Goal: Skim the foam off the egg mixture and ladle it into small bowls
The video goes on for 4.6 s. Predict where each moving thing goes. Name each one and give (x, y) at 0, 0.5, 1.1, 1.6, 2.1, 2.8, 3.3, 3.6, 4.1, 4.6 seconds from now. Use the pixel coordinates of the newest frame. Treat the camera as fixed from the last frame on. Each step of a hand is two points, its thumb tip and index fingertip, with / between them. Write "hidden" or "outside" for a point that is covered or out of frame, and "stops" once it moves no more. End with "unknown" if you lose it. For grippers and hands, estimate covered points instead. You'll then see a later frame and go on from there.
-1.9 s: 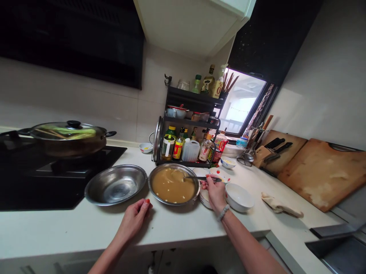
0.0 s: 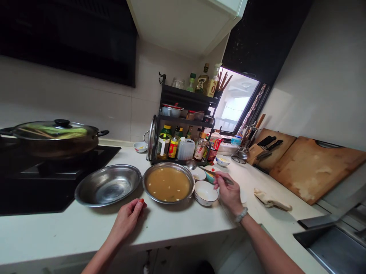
small metal ladle: (206, 170) (191, 179) (201, 175) (222, 171) (230, 172) (193, 181) (197, 176) (191, 180) (192, 181) (203, 178)
right hand: (216, 177)/(215, 174) (199, 174)/(199, 176) (215, 171)/(217, 172) (235, 167)/(238, 168) (236, 174)/(235, 173) (197, 183)/(194, 183) (209, 174)/(208, 175) (201, 181)/(199, 181) (206, 175)/(207, 177) (218, 172)/(219, 174)

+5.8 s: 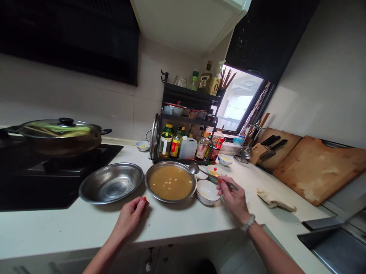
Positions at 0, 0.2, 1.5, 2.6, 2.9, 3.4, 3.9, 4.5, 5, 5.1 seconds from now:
small metal ladle: (208, 174) (198, 181) (220, 170) (196, 181) (195, 183) (202, 178) (229, 171) (225, 171) (194, 183) (197, 181)
right hand: (221, 181)/(217, 178) (208, 186)/(205, 184) (234, 168)/(237, 169) (206, 185)/(204, 183) (207, 177)/(207, 181) (217, 174)/(219, 176) (242, 167)/(244, 170) (232, 180)/(229, 177) (206, 180)/(205, 181) (208, 177)/(209, 179)

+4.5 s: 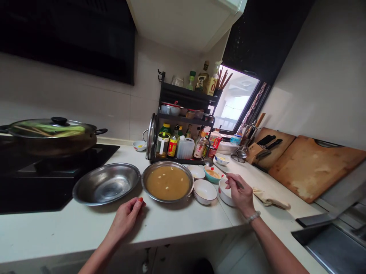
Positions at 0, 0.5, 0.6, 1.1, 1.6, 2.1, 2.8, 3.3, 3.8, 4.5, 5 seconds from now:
small metal ladle: (222, 170) (191, 183) (194, 180) (203, 177) (231, 172) (222, 169) (190, 179) (204, 176) (229, 170) (222, 168) (189, 184)
right hand: (229, 178)/(226, 176) (203, 180)/(202, 180) (205, 177)/(206, 178) (217, 173)/(220, 173) (241, 168)/(245, 170) (229, 178)/(227, 175) (203, 173)/(204, 176) (218, 173)/(220, 174) (241, 167)/(244, 169) (232, 174)/(229, 172) (201, 180)/(200, 181)

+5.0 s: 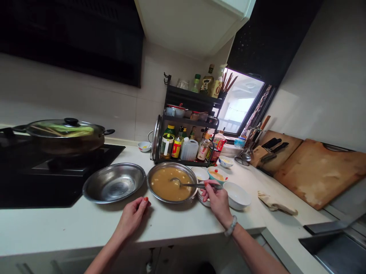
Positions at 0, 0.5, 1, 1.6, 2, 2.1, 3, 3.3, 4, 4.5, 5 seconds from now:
small metal ladle: (194, 185) (202, 178) (211, 175) (236, 174) (229, 169) (222, 171) (202, 180) (206, 179) (217, 175) (240, 175) (222, 173)
right hand: (206, 182)/(205, 183) (216, 174)/(218, 175) (226, 171)/(228, 173) (245, 169)/(248, 172) (236, 179)/(233, 177) (233, 179)/(230, 177) (217, 175)/(218, 176) (220, 174)/(221, 176) (231, 172)/(234, 173) (249, 171)/(251, 173) (232, 180)/(230, 176)

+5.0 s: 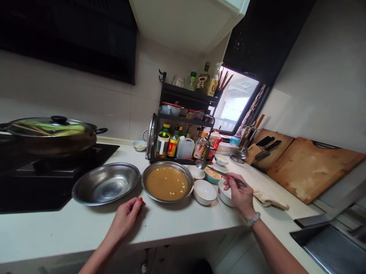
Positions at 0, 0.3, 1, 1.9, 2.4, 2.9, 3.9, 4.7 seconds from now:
small metal ladle: (217, 171) (191, 180) (183, 180) (219, 171) (232, 173) (209, 189) (154, 173) (150, 170)
left hand: (143, 199)/(144, 209) (144, 199)/(144, 209) (144, 199)/(144, 209) (144, 198)/(144, 209) (144, 199)/(144, 209) (154, 201)/(155, 196) (156, 169)/(154, 178) (147, 164)/(149, 167)
right hand: (228, 178)/(226, 175) (200, 185)/(197, 183) (196, 174)/(197, 176) (233, 168)/(235, 169) (239, 172)/(238, 172) (212, 193)/(205, 190) (228, 210)/(222, 207) (223, 209)/(219, 209)

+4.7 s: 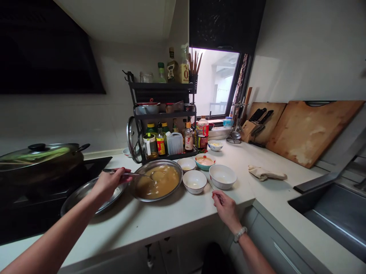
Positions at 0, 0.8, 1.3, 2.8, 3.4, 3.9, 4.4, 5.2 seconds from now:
small metal ladle: (132, 174) (159, 163) (175, 156) (169, 159) (139, 175) (150, 166) (160, 157) (204, 164)
right hand: (214, 194)/(211, 195) (215, 196)/(211, 196) (214, 197)/(210, 196) (229, 184)/(229, 180) (229, 184)/(229, 180) (227, 187)/(225, 188) (224, 189)/(223, 195) (224, 188)/(221, 193)

